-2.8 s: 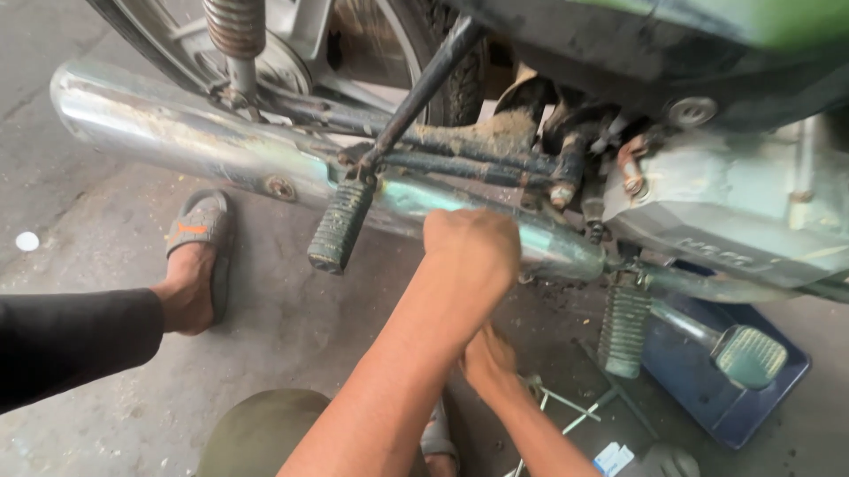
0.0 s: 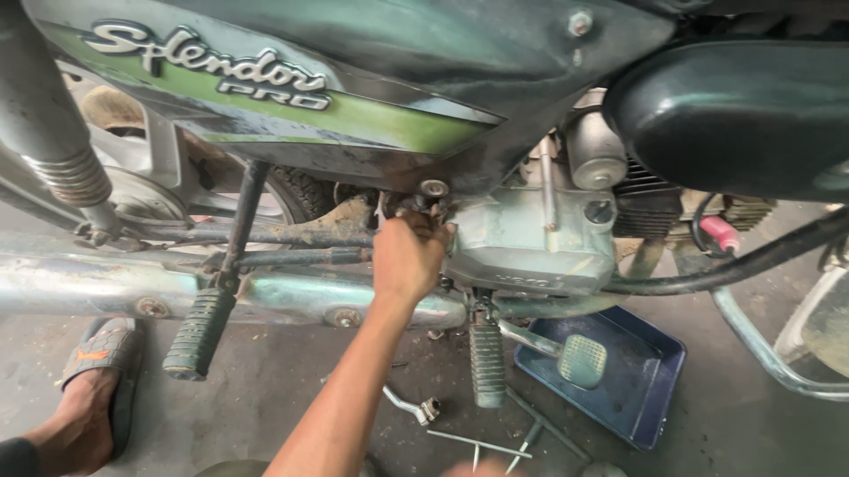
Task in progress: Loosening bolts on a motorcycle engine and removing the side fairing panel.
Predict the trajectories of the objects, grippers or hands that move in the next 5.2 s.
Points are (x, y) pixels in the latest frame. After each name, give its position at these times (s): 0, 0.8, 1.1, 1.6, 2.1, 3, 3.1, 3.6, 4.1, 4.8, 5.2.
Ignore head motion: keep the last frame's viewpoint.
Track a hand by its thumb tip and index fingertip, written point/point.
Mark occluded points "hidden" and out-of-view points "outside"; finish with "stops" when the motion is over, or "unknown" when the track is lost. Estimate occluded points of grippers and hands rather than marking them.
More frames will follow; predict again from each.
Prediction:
left hand: (451, 227)/(433, 233) (440, 214)/(437, 226) (439, 204)/(439, 229) (440, 218)/(430, 236) (442, 225)/(428, 229) (429, 228)/(426, 234) (429, 231)/(426, 232) (424, 207)/(428, 221) (413, 209)/(426, 220) (420, 198)/(418, 227) (417, 199)/(416, 226)

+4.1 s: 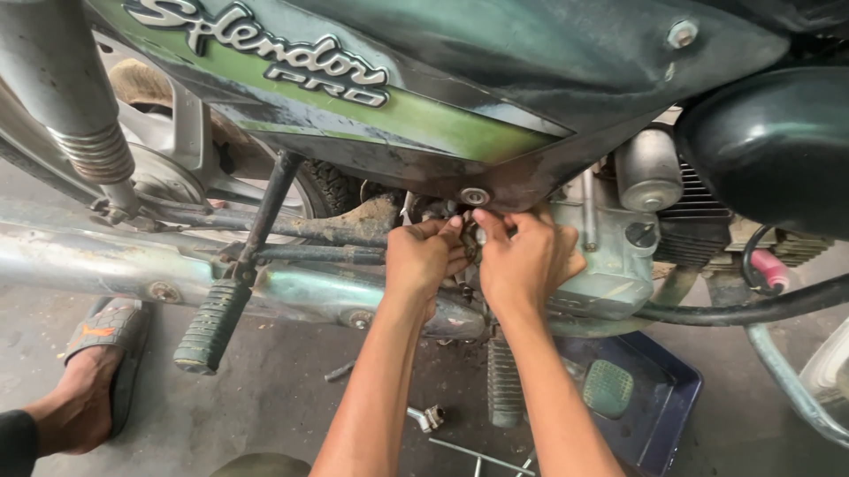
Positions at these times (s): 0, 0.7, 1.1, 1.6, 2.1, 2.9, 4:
left hand: (456, 217)/(467, 229) (467, 207)/(459, 237) (462, 208)/(458, 236) (452, 201)/(459, 227) (465, 205)/(457, 246) (462, 198)/(451, 232) (468, 215)/(466, 240)
right hand: (474, 217)/(491, 222) (484, 212)/(496, 223) (482, 206)/(492, 212) (476, 215)/(488, 216) (477, 209)/(492, 211) (486, 207)/(496, 214) (492, 208)/(498, 206)

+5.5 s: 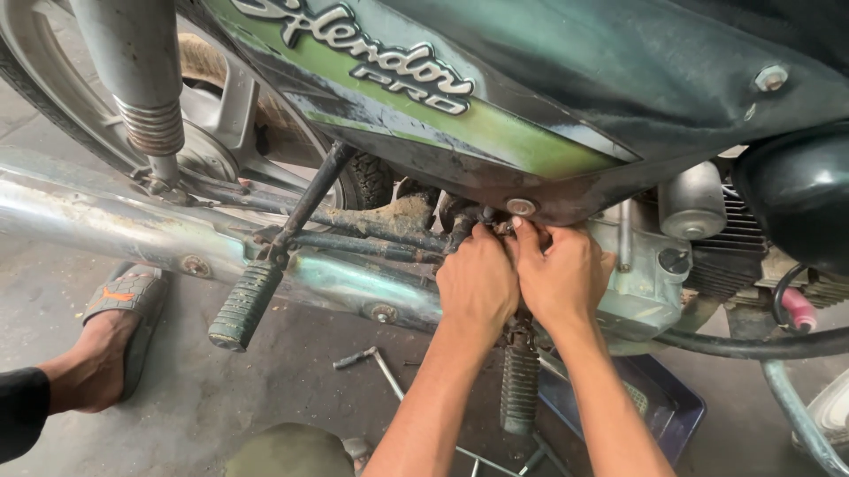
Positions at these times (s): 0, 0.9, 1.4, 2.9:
left hand: (512, 235)/(487, 246) (507, 235)/(492, 241) (500, 223)/(491, 239) (495, 212)/(490, 233)
right hand: (515, 223)/(524, 232) (511, 219)/(517, 230) (508, 213)/(518, 218) (617, 370)/(603, 368)

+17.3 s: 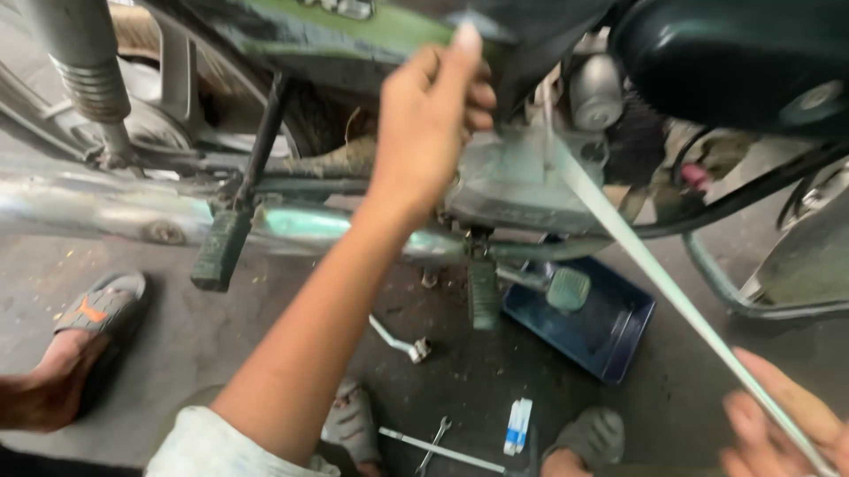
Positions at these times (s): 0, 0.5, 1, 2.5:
T-handle socket wrench with dark crossbar: (444, 452) (444, 452) (415, 397) hidden
left hand: (470, 37)/(484, 79) (380, 34)/(412, 62) (359, 32)/(393, 53) (465, 25)/(430, 3)

